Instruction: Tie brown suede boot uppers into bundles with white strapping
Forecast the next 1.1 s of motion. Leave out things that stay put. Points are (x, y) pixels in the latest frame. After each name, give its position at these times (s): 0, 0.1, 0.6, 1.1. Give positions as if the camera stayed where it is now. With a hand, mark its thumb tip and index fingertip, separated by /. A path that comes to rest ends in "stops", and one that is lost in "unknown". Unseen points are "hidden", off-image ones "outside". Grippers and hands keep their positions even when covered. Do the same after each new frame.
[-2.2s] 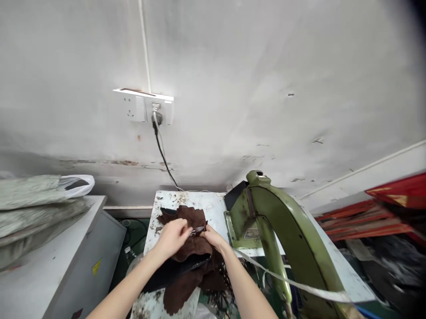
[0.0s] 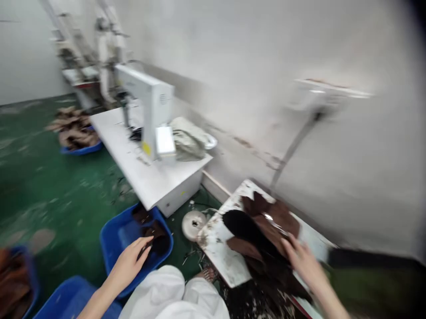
left hand: (148, 251)/(153, 242) (107, 281)/(114, 272) (113, 268)/(118, 264) (140, 249)/(138, 239)

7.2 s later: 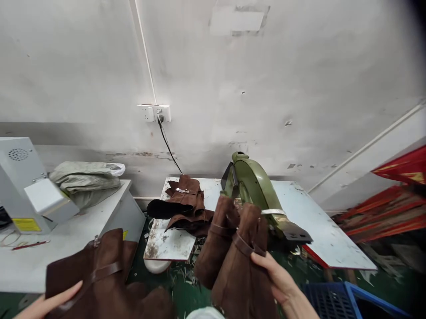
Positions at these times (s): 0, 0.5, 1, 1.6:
bunch of brown suede boot uppers: (236, 259) (195, 163) (175, 172) (192, 168)
brown suede boot upper with buckle: hidden (118, 207) (124, 216) (141, 212)
right hand: (247, 252)/(239, 242) (196, 170)/(186, 176) (182, 167)/(183, 169) (200, 162)/(199, 164)

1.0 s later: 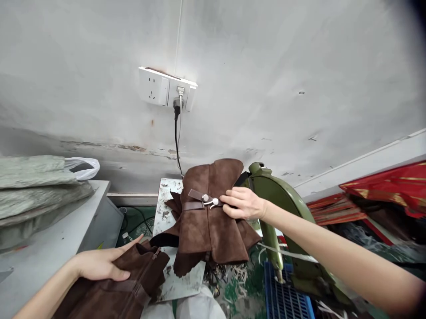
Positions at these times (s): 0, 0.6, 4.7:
bunch of brown suede boot uppers: (212, 213) (232, 201) hidden
brown suede boot upper with buckle: (120, 286) (154, 294) (203, 227)
left hand: (127, 276)/(145, 241) (165, 304)/(172, 279) (221, 225)/(213, 201)
right hand: (226, 206)/(225, 208) (245, 193)/(242, 197) (216, 221)/(214, 207)

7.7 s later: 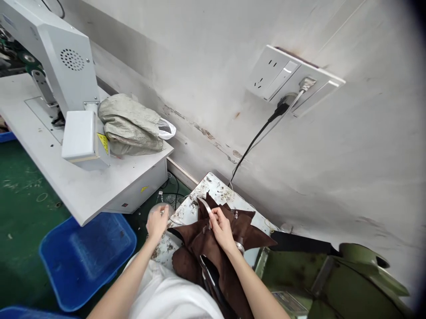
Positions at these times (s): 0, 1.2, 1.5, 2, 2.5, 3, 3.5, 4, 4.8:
white strapping strip: (205, 206) (183, 209) (195, 204) (204, 204) (199, 212) (187, 216) (197, 217) (194, 220) (213, 234)
left hand: (172, 212)/(174, 216) (164, 196)/(159, 192) (194, 222)/(198, 220) (205, 220)/(205, 221) (194, 226)/(196, 226) (186, 218)/(184, 227) (196, 222)/(196, 223) unknown
right hand: (210, 214)/(209, 218) (205, 216)/(205, 219) (211, 209)/(211, 214) (217, 207)/(217, 213) (203, 213)/(201, 220) (199, 219)/(195, 223) (192, 219)/(194, 227) (194, 226)/(195, 226) (219, 237)/(214, 241)

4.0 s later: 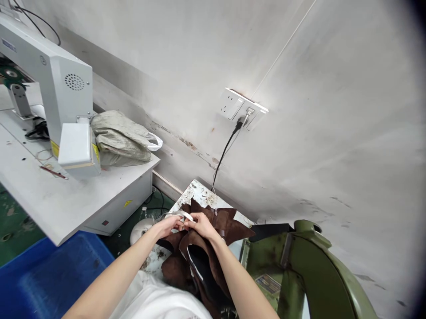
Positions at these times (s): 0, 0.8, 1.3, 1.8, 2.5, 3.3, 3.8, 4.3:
white strapping strip: (186, 215) (199, 218) (202, 226) (206, 236) (212, 236) (206, 234) (207, 236) (220, 237)
right hand: (185, 223)/(185, 225) (207, 227)/(203, 231) (208, 230)/(202, 230) (208, 227)/(204, 233) (227, 238)/(224, 244) (234, 224)/(236, 238) (240, 229)/(238, 244) (238, 239)/(232, 253)

